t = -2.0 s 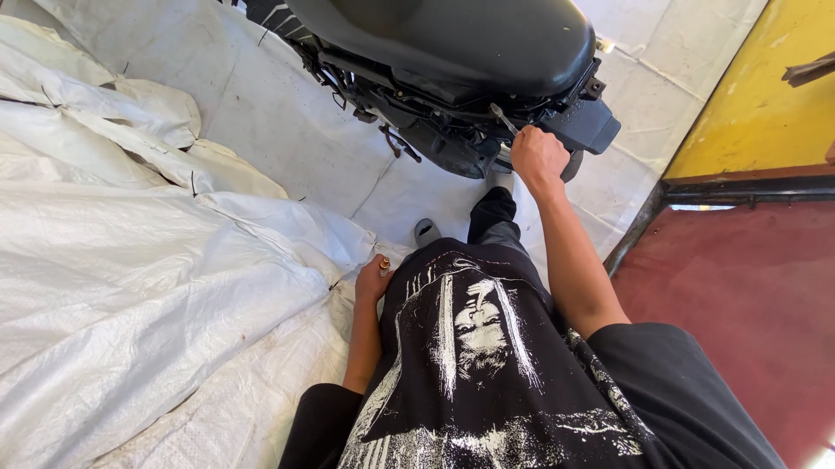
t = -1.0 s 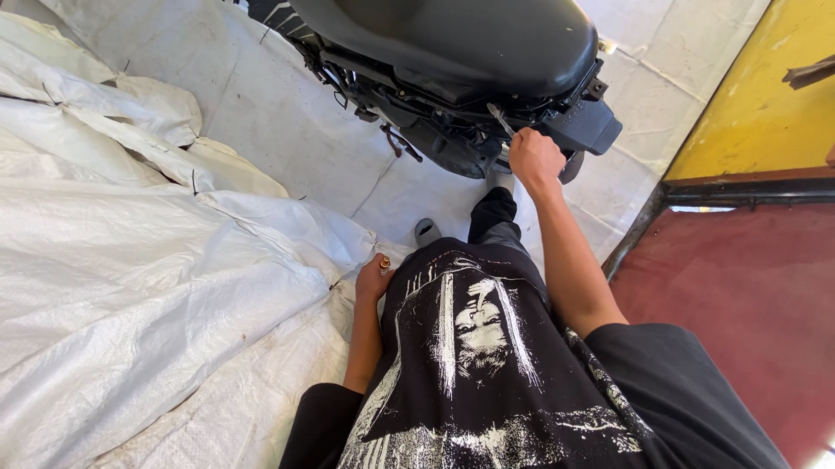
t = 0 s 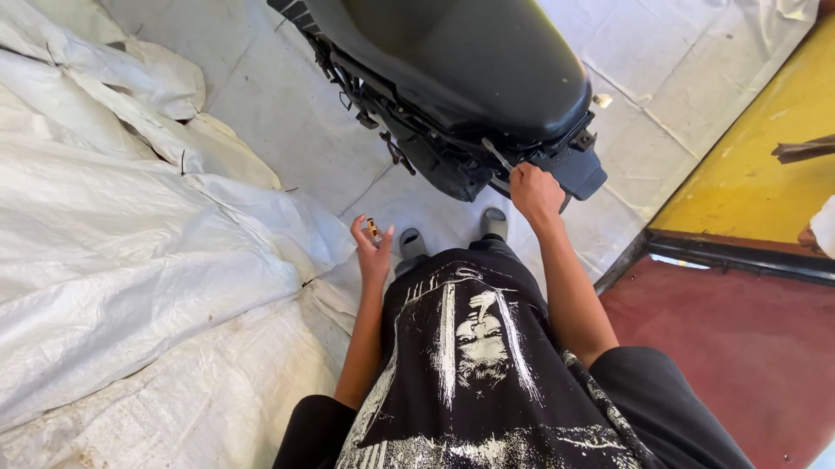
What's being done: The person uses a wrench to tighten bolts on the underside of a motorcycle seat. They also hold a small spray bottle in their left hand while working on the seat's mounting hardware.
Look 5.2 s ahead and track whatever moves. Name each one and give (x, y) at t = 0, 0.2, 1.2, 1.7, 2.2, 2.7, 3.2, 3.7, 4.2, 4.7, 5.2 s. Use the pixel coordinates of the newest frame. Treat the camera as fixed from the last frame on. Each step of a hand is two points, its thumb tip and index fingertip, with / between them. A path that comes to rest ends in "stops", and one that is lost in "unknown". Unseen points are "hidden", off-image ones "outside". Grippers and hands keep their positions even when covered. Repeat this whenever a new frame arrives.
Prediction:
slim metal wrench: (500, 158) (502, 158) (553, 213) (557, 205) (546, 195) (497, 161) (477, 157) (475, 157) (458, 153) (465, 149) (451, 151)
small orange-topped spray bottle: (373, 231) (413, 219) (478, 184) (492, 195) (483, 195) (404, 204) (344, 221) (327, 223) (327, 230) stops
left hand: (394, 231)/(366, 217) (432, 222)/(407, 201) (491, 177)/(473, 164) (506, 187)/(488, 174) (498, 184)/(480, 175) (419, 207)/(412, 196) (358, 231)/(355, 221) (338, 234)/(335, 224) (339, 243)/(336, 233) stops
right hand: (515, 172)/(514, 177) (516, 170)/(514, 175) (572, 220)/(565, 227) (579, 213)/(574, 219) (564, 207)/(557, 214) (512, 178)/(511, 175) (485, 175)/(488, 176) (472, 178)/(472, 183) (437, 169)/(434, 175) (452, 154)/(443, 156) (437, 159)/(430, 160)

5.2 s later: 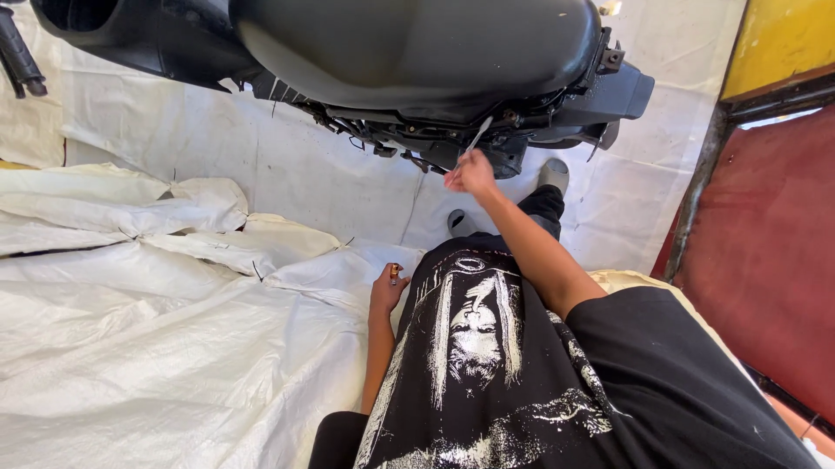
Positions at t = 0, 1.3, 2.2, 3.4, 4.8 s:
slim metal wrench: (476, 138) (509, 138) (506, 135) (467, 139) (472, 137)
small orange-topped spray bottle: (394, 272) (395, 270) (416, 271) (470, 310) (476, 323)
left hand: (410, 277)/(402, 269) (409, 275)/(402, 267) (431, 267)/(421, 264) (470, 297)/(465, 300) (480, 316)/(475, 317)
right hand: (466, 153)/(459, 157) (518, 158)/(521, 159) (525, 133)/(537, 132) (462, 123)/(474, 113) (470, 121)/(474, 114)

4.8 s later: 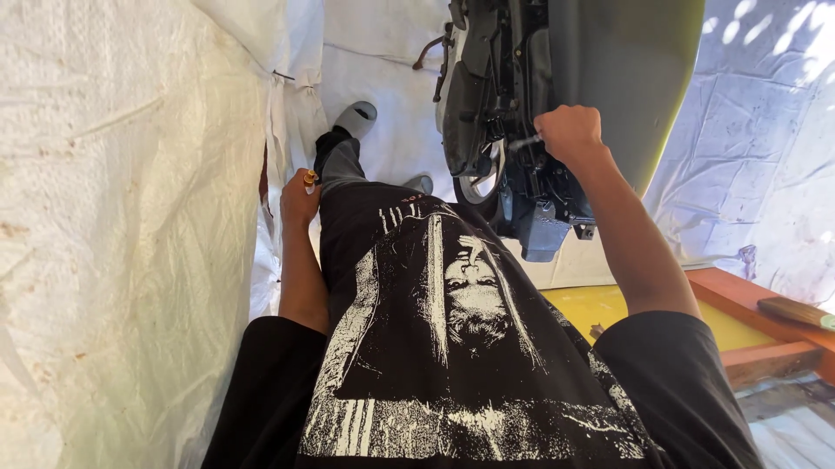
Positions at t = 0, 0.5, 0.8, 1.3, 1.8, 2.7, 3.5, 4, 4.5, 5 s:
slim metal wrench: (528, 141) (531, 149) (529, 136) (529, 116) (527, 123) (525, 124) (532, 141) (537, 149) (534, 128) (534, 110)
small orange-topped spray bottle: (309, 181) (303, 166) (296, 162) (291, 155) (292, 144) (294, 124) (300, 111) (301, 107) (309, 89) (326, 75)
left hand: (320, 184)/(315, 179) (314, 170)/(310, 164) (306, 165)/(301, 160) (303, 158)/(298, 151) (303, 147)/(297, 139) (307, 132)/(301, 124) (312, 119)/(305, 112) (312, 116)/(305, 109) (319, 103)/(315, 90) (339, 88)/(336, 75)
right hand: (547, 137)/(551, 140) (549, 131)/(552, 138) (552, 118)/(556, 123) (558, 108)/(558, 117) (554, 118)/(555, 128) (552, 121)/(547, 132) (555, 131)/(555, 139) (563, 134)/(560, 142) (565, 125)/(558, 129) (560, 110)/(555, 113)

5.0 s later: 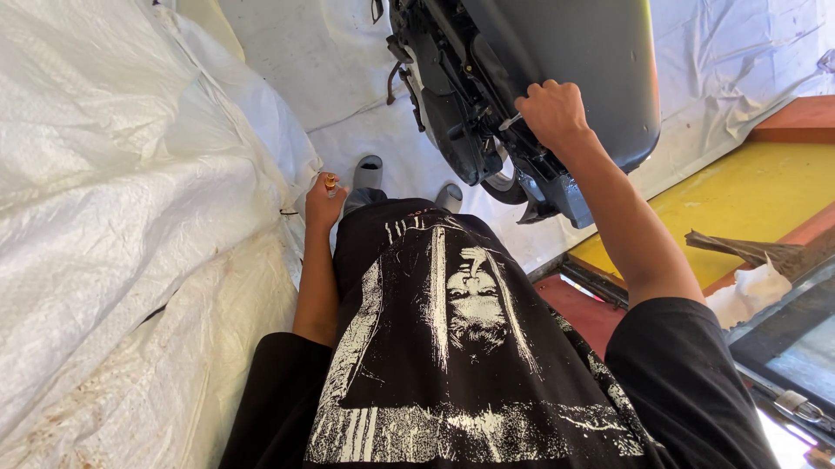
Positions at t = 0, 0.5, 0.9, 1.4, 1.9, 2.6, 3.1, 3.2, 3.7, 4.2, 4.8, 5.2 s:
slim metal wrench: (514, 119) (520, 124) (517, 119) (518, 118) (522, 126) (520, 173) (520, 161) (511, 157) (492, 124) (511, 120) (490, 108) (501, 99)
small orange-topped spray bottle: (330, 186) (326, 189) (326, 193) (326, 188) (326, 179) (434, 140) (500, 103) (497, 91) (505, 32) (514, 41) outside outside
left hand: (345, 190)/(337, 182) (340, 195)/(332, 186) (340, 199)/(330, 191) (338, 195)/(332, 187) (338, 187)/(329, 170) (450, 152)/(443, 120) (507, 118)/(524, 97) (500, 106)/(521, 90) (506, 53)/(528, 43) (515, 58)/(538, 50) outside outside
right hand: (538, 107)/(535, 111) (548, 111)/(543, 114) (543, 108)/(538, 110) (544, 106)/(539, 113) (551, 124)/(545, 130) (527, 189)/(511, 194) (522, 178)/(510, 182) (510, 173)/(498, 176) (475, 132)/(463, 132) (489, 122)/(486, 119) (471, 107)/(468, 102) (479, 106)/(475, 99)

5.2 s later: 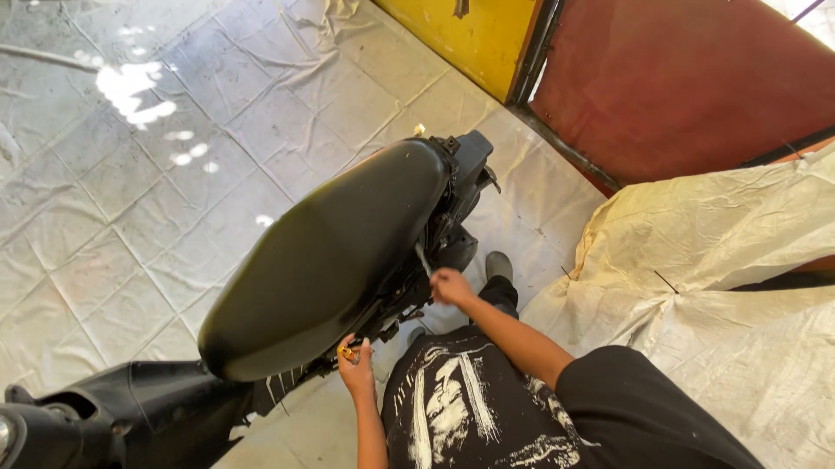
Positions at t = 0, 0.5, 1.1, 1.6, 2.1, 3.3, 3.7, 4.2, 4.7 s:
slim metal wrench: (425, 263) (430, 249) (425, 254) (431, 247) (415, 273) (430, 251) stops
small orange-topped spray bottle: (350, 353) (352, 356) (366, 373) (362, 376) (365, 376) (362, 380) (370, 382) stops
left hand: (365, 342)/(353, 335) (367, 349)/(359, 344) (380, 365)/(372, 366) (375, 369)/(368, 369) (377, 370)/(370, 370) (375, 375)/(367, 372) (381, 380)/(374, 376) stops
right hand: (436, 280)/(431, 284) (439, 264)/(437, 270) (437, 267)/(434, 269) (442, 261)/(443, 259) (434, 281)/(433, 283) (435, 268)/(430, 278) (433, 265)/(428, 275) (434, 263)/(430, 273) (438, 269)/(436, 278)

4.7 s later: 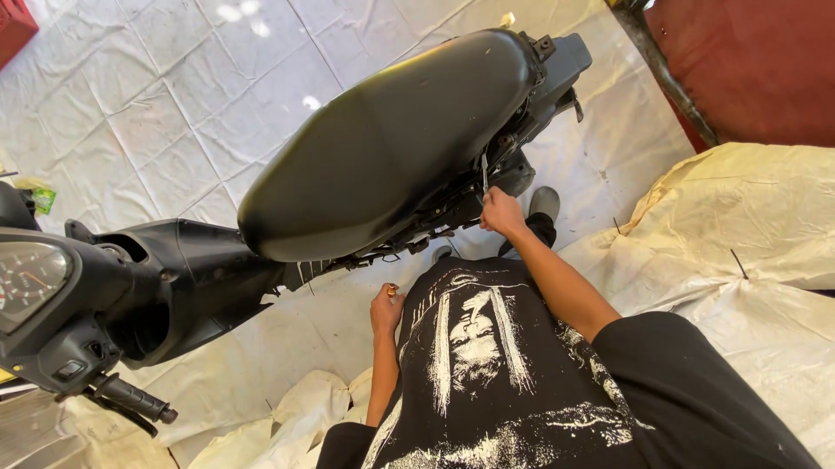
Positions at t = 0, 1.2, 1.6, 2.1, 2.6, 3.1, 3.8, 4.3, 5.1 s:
slim metal wrench: (485, 177) (477, 185) (458, 196) (478, 181) (457, 198) (458, 203) (453, 202) (476, 184) (471, 185)
small orange-topped spray bottle: (391, 292) (391, 292) (384, 306) (382, 317) (378, 303) (371, 319) stops
left hand: (405, 294)/(397, 288) (405, 294)/(398, 287) (397, 309)/(390, 302) (394, 320)/(388, 312) (391, 306)/(384, 299) (385, 319)/(378, 314) (379, 313)/(372, 308) (381, 321)/(373, 315) (383, 319)/(375, 313)
right hand: (485, 197)/(481, 206) (476, 203)/(467, 211) (463, 210)/(453, 217) (475, 199)/(465, 207) (459, 217)/(454, 227) (465, 219)/(464, 225) (464, 214)/(464, 219) (483, 202)/(481, 203) (478, 201)/(475, 207)

